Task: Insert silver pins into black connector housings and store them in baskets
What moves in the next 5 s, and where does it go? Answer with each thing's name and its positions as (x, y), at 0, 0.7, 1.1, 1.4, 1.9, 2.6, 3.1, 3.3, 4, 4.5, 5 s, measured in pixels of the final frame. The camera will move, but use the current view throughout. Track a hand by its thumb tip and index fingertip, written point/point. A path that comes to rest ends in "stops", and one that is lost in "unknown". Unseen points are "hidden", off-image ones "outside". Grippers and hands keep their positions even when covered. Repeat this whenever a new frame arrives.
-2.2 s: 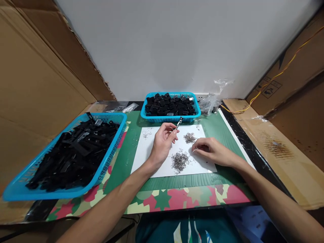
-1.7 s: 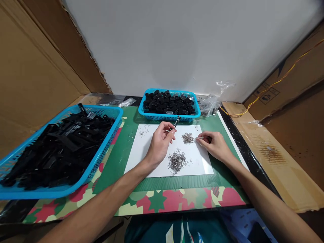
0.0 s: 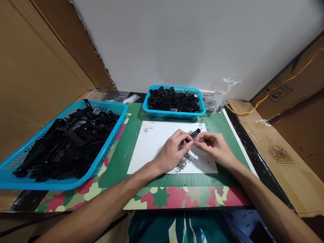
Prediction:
black connector housing: (193, 134) (196, 143) (196, 147) (196, 147) (195, 147) (196, 146) (196, 147) (196, 146) (175, 81) hidden hidden
thin metal pick tool: (199, 141) (210, 139) (207, 143) (206, 143) (206, 144) (207, 132) (206, 135) (204, 136) (212, 131) (213, 131) hidden
left hand: (194, 142)/(194, 145) (196, 146)/(200, 140) (197, 151)/(201, 148) (198, 152)/(202, 148) (196, 152)/(201, 150) (195, 152)/(199, 149) (194, 150)/(200, 147) (194, 150)/(199, 147) (183, 76)/(178, 83) (175, 87)/(173, 83) (116, 106)/(113, 107)
right hand: (194, 142)/(196, 145) (206, 140)/(209, 144) (204, 146)/(207, 150) (203, 146)/(206, 150) (202, 146)/(204, 151) (200, 135)/(204, 138) (200, 138)/(205, 141) (198, 138)/(205, 142) (214, 124)/(213, 129) (213, 125)/(209, 133) (209, 132)/(204, 135)

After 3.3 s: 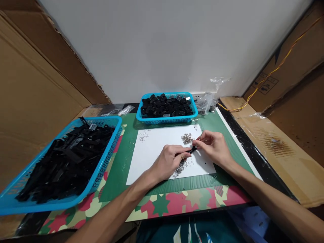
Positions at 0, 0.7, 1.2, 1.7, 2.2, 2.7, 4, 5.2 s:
black connector housing: (192, 149) (165, 89) hidden hidden hidden hidden hidden hidden
black connector housing: hidden hidden hidden hidden (98, 136) (79, 120) (176, 129) (182, 135)
thin metal pick tool: (198, 138) (204, 133) (205, 132) hidden hidden hidden hidden hidden
left hand: (190, 153)/(195, 150) (171, 83)/(169, 90) (166, 93)/(164, 90) (111, 121)/(108, 122) (110, 140)/(106, 137) (97, 116)/(91, 118) (176, 136)/(180, 141) (188, 145)/(189, 150)
right hand: (192, 141)/(200, 144) (204, 126)/(206, 130) (203, 128)/(203, 134) (201, 134)/(198, 137) (196, 143)/(194, 147) (195, 157)/(193, 159) (193, 153)/(192, 156) (189, 146)/(187, 146)

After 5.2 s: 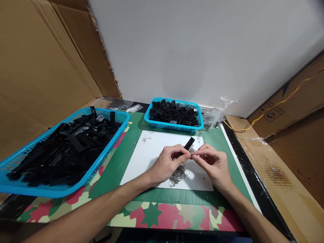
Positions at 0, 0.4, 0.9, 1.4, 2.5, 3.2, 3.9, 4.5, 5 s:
black connector housing: (188, 144) (188, 140) (192, 148) (192, 150) (195, 151) (190, 156) (194, 161) (189, 163) (194, 158)
thin metal pick tool: hidden hidden (208, 176) (207, 176) (207, 173) (201, 159) (205, 146) (201, 149) (208, 146)
left hand: (193, 155)/(192, 160) (188, 152)/(193, 155) (192, 160)/(192, 141) (190, 161)/(193, 142) (190, 162)/(198, 145) (192, 160)/(190, 154) (191, 164)/(192, 161) (191, 166)/(190, 166) (190, 159)/(189, 156)
right hand: (193, 156)/(191, 156) (196, 153)/(195, 156) (197, 160)/(191, 158) (196, 160)/(193, 160) (197, 161)/(193, 162) (198, 157)/(194, 159) (198, 150)/(198, 151) (191, 154)/(194, 157) (201, 147)/(201, 149)

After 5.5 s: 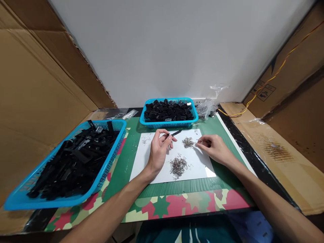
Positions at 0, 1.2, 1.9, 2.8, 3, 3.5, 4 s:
black connector housing: (173, 134) (181, 137) (182, 138) (181, 137) (182, 137) (185, 138) (191, 151)
thin metal pick tool: (199, 143) (197, 144) (197, 145) (193, 151) (195, 154) (199, 155) (200, 146)
left hand: (173, 135)/(169, 135) (181, 148)/(188, 149) (182, 150)/(189, 149) (185, 147)/(186, 151) (185, 147)/(186, 152) (186, 147)/(190, 147) (191, 153)/(193, 157)
right hand: (197, 144)/(198, 147) (195, 146)/(195, 149) (195, 147)/(194, 149) (190, 151)/(187, 151) (192, 153)/(187, 155) (194, 148)/(193, 148) (195, 149)/(198, 151)

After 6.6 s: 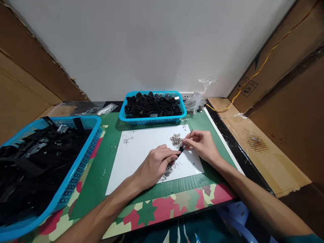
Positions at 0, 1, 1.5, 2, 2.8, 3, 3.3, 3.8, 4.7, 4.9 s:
black connector housing: (180, 150) (168, 137) (152, 92) hidden hidden hidden hidden hidden hidden hidden
black connector housing: (78, 124) (78, 124) (78, 124) (78, 124) (62, 125) (59, 117) (128, 130) (151, 136) (163, 137) (166, 137)
left hand: (175, 155)/(182, 154) (171, 129)/(175, 133) (157, 86)/(154, 83) (142, 88)/(141, 87) (71, 120)/(67, 120) (58, 105)/(61, 106) (124, 115)/(124, 118) (153, 124)/(153, 127) (164, 135)/(171, 133) (171, 141)/(169, 129)
right hand: (181, 140)/(185, 143) (192, 130)/(193, 134) (187, 133)/(189, 139) (187, 137)/(182, 139) (180, 164)/(179, 164) (180, 165)/(179, 168) (181, 163)/(179, 163) (179, 157)/(180, 160) (183, 156)/(181, 157) (184, 157)/(184, 159)

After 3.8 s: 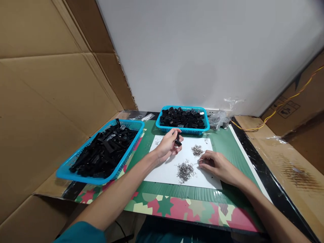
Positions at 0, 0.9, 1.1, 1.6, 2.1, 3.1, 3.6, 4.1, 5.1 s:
black connector housing: (178, 139) (188, 141) (191, 142) (198, 158) (201, 160) (201, 152) (202, 149) (203, 151) (203, 153)
thin metal pick tool: hidden hidden hidden (212, 153) (211, 157) (212, 155) (212, 168) (210, 170) (210, 171)
left hand: (181, 129)/(181, 132) (189, 139)/(194, 140) (193, 146)/(193, 136) (202, 164)/(203, 157) (204, 170)/(204, 163) (202, 158)/(203, 154) (196, 155)/(197, 150) stops
right hand: (199, 163)/(199, 165) (203, 163)/(201, 163) (203, 164)/(204, 165) (207, 154)/(209, 156) (209, 160)/(208, 161) (205, 154)/(207, 157) (207, 158)/(204, 160) (205, 160)/(202, 164) (206, 160)/(204, 164)

